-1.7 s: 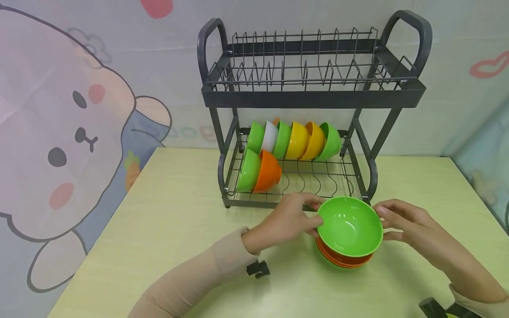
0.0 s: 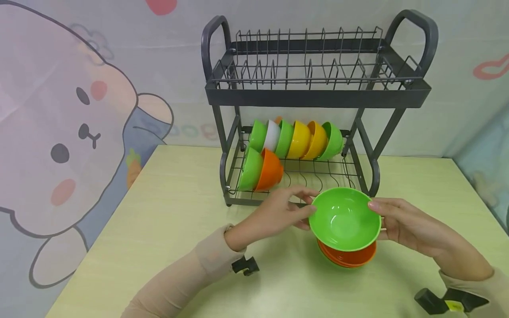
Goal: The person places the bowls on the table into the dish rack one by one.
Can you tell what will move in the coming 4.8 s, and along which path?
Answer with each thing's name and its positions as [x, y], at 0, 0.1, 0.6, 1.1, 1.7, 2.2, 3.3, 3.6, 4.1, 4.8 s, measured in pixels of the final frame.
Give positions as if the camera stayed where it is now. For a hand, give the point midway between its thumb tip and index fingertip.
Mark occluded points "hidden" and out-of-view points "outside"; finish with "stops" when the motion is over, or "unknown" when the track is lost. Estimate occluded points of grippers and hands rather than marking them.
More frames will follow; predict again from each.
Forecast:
green plastic bowl: [345, 219] [344, 216] [340, 201] [330, 186] [315, 174] [307, 171] [294, 170] [290, 171] [285, 172] [285, 172]
left hand: [312, 201] [310, 199] [289, 187] [255, 171] [224, 156] stops
right hand: [354, 205] [353, 203] [350, 191] [343, 179] [324, 164] [312, 162] [291, 160] [285, 161] [280, 162] [285, 164]

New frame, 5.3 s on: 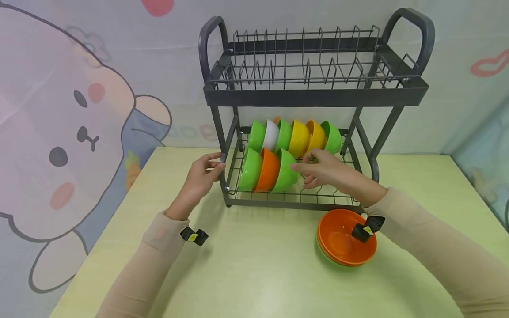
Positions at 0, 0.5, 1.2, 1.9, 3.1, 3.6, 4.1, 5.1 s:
left hand: [224, 159] [222, 161] [238, 175] [270, 200] [315, 216] [319, 218] stops
right hand: [293, 166] [303, 169] [326, 184] [345, 198] [366, 212] [369, 213] [371, 214] [377, 218]

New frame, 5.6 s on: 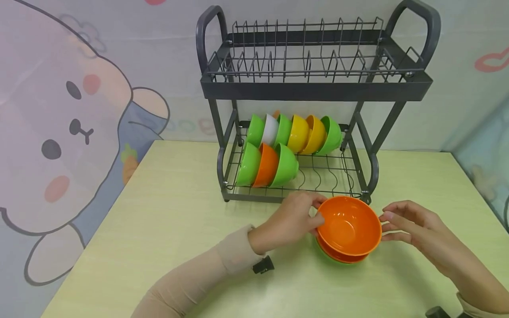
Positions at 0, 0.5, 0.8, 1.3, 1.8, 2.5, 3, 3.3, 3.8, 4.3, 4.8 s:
orange plastic bowl: [349, 226] [350, 222] [349, 221] [346, 219] [347, 209] [345, 199] [344, 190] [341, 186] [334, 181] [325, 174] [319, 169]
left hand: [318, 207] [318, 203] [317, 202] [315, 201] [306, 196] [270, 178] [231, 160] [219, 153] stops
right hand: [374, 211] [363, 205] [362, 207] [359, 208] [361, 199] [361, 192] [358, 185] [357, 183] [347, 176] [336, 166] [325, 161]

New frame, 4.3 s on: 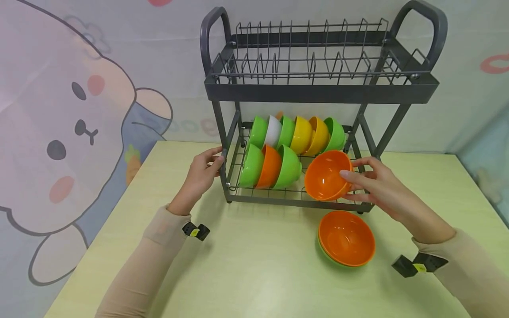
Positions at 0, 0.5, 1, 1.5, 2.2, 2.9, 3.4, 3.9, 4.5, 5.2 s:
orange plastic bowl: [328, 176] [322, 171] [316, 170] [310, 169] [304, 169] stops
left hand: [224, 152] [224, 152] [224, 153] [224, 153] [224, 153] [224, 153] [225, 153] [224, 155] [239, 165] [261, 185]
right hand: [339, 168] [329, 163] [318, 162] [308, 159] [300, 160] [302, 160] [305, 162] [312, 164] [326, 174] [345, 193]

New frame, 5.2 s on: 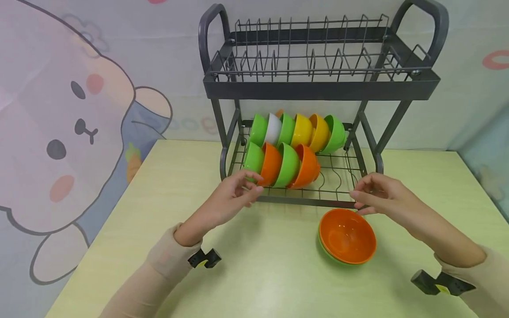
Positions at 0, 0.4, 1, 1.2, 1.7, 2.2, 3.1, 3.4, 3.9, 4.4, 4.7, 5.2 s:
left hand: [260, 184] [277, 201] [306, 215] [312, 214] [320, 217] [321, 217] [319, 216] [321, 216] [319, 212] stops
right hand: [345, 192] [355, 201] [361, 213] [363, 214] [369, 219] [370, 223] [369, 222] [373, 217] [372, 210] [364, 210] [363, 212] [361, 214]

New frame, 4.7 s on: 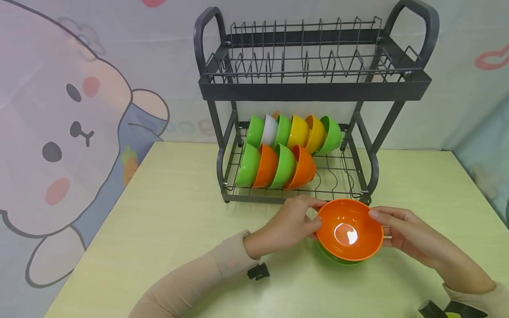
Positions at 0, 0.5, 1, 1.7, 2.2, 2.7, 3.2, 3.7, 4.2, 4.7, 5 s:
orange plastic bowl: [348, 230] [349, 230] [350, 218] [350, 199] [348, 189] [344, 184] [340, 178] [334, 174] [328, 170] [324, 169] [321, 168]
left hand: [318, 211] [319, 210] [311, 203] [275, 185] [240, 166] [218, 155] [216, 156] [218, 159] stops
right hand: [359, 212] [357, 214] [360, 206] [364, 192] [361, 184] [354, 177] [348, 171] [342, 167] [332, 163] [323, 162] [316, 161]

